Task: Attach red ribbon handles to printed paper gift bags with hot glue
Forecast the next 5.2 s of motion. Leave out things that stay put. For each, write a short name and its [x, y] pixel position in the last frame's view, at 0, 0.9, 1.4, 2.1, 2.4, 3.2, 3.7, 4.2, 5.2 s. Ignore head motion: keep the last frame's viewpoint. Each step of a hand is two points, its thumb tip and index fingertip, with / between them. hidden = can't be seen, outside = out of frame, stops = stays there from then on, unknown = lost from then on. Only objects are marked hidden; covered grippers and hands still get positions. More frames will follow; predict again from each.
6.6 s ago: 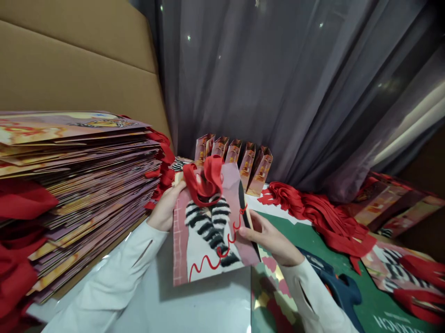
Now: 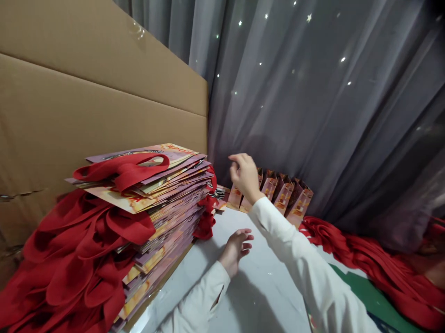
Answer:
pink zebra-print gift bag: [235, 195] [246, 222] [269, 243] [259, 227] [261, 228] [257, 221] [254, 227] [256, 227] [255, 216]
red ribbon strip: hidden hidden hidden [311, 229] [330, 239] [281, 322] [283, 318] [282, 313] [293, 315]
left hand: [249, 230]/[251, 230] [256, 250]/[262, 244] unknown
right hand: [235, 167]/[229, 160] [269, 244]/[269, 244] [300, 299]/[297, 302] [309, 222]/[311, 232] [334, 233]/[326, 242] [270, 254]/[266, 255] [272, 251]/[267, 254] [269, 251]/[264, 254] [275, 255]/[276, 256]

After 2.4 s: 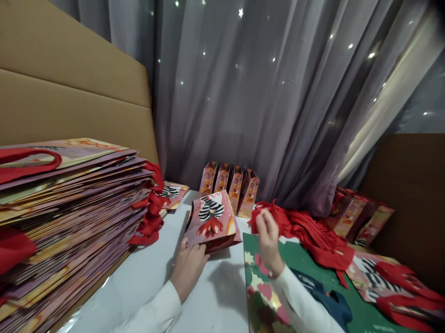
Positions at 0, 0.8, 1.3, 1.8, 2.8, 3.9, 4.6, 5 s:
pink zebra-print gift bag: [212, 222] [207, 216] [206, 222] [207, 222] [204, 213] stops
red ribbon strip: [256, 220] [215, 308] [223, 302] [221, 298] stops
left hand: [204, 251]/[204, 252] [202, 248]/[199, 245] [210, 275]/[222, 248] [203, 250]/[209, 231] [207, 242]/[203, 238] [213, 248]/[207, 239] [208, 249]/[208, 239] [208, 246]/[206, 239]
right hand: [258, 214]/[255, 224] [211, 246]/[210, 248] [218, 242]/[214, 246] [213, 243]/[210, 247] [213, 245]/[216, 246] [215, 245]/[220, 242] [216, 248]/[218, 248] [210, 250]/[215, 250]

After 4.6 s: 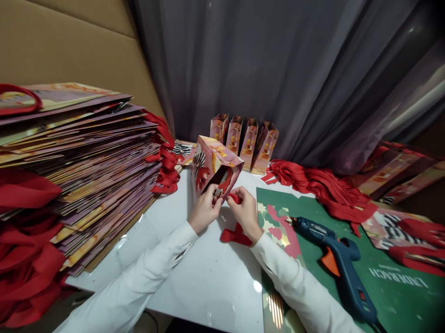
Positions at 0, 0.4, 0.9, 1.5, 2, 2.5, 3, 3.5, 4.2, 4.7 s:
pink zebra-print gift bag: [216, 166] [216, 167] [217, 166] [216, 167] [208, 165] [207, 169] [211, 176] [201, 184] [204, 182] [204, 182]
red ribbon strip: [235, 235] [237, 234] [237, 235] [235, 235] [241, 231] [292, 234] [239, 216] [225, 225] [224, 226] [222, 228]
left hand: [221, 198]/[221, 190] [221, 196]/[219, 190] [221, 198]/[221, 188] [220, 195]/[220, 182] [214, 188]/[213, 176] [215, 191]/[216, 177] [219, 200]/[221, 195] [226, 204]/[227, 201] [225, 203]/[224, 200] [226, 202]/[224, 203]
right hand: [228, 197]/[230, 197] [223, 199]/[228, 199] [222, 199]/[224, 201] [223, 198]/[224, 205] [251, 252]/[254, 268] [375, 278]/[374, 278] [231, 195]/[231, 200] [230, 209]/[230, 216] [231, 207]/[229, 214] [232, 206]/[231, 214]

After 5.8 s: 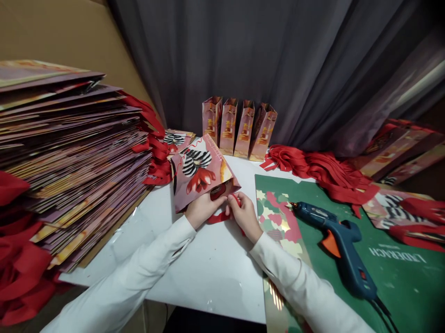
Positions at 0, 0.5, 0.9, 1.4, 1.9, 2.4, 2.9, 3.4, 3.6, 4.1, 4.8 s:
pink zebra-print gift bag: [202, 172] [202, 172] [205, 173] [213, 174] [213, 181] [217, 180] [220, 180] stops
red ribbon strip: [220, 217] [221, 218] [222, 218] [233, 218] [237, 227] [237, 227] [237, 227] [237, 227] [241, 226] [239, 238] [256, 229]
right hand: [229, 194]/[230, 201] [230, 194]/[231, 199] [229, 194]/[229, 193] [237, 194]/[235, 196] [239, 192]/[227, 180] [242, 186]/[230, 177] [242, 185]/[231, 175] [256, 252]/[256, 231] [255, 236]/[258, 241] [248, 249]/[238, 232] [234, 260]/[226, 240]

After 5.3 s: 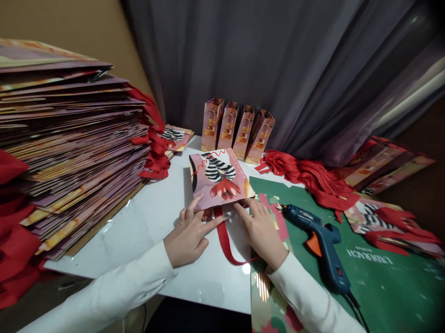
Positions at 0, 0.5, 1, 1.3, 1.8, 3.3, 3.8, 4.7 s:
red ribbon strip: [232, 256] [233, 259] [230, 257] [226, 257] [220, 246] [232, 259] stops
blue hot glue gun: [321, 236] [321, 236] [321, 236] [321, 236] [321, 236] [378, 241] [269, 228] [239, 219]
left hand: [202, 235]/[225, 218] [194, 236]/[221, 221] [192, 236]/[217, 224] [191, 237]/[217, 224] [190, 238]/[217, 224] [190, 237]/[218, 223] [188, 238]/[216, 226] [187, 242]/[216, 220]
right hand: [245, 216]/[235, 204] [238, 204]/[240, 205] [243, 238]/[238, 223] [236, 241]/[233, 223] [222, 248]/[217, 232] [383, 266]/[355, 245] [273, 245]/[265, 236] [249, 232]/[248, 230]

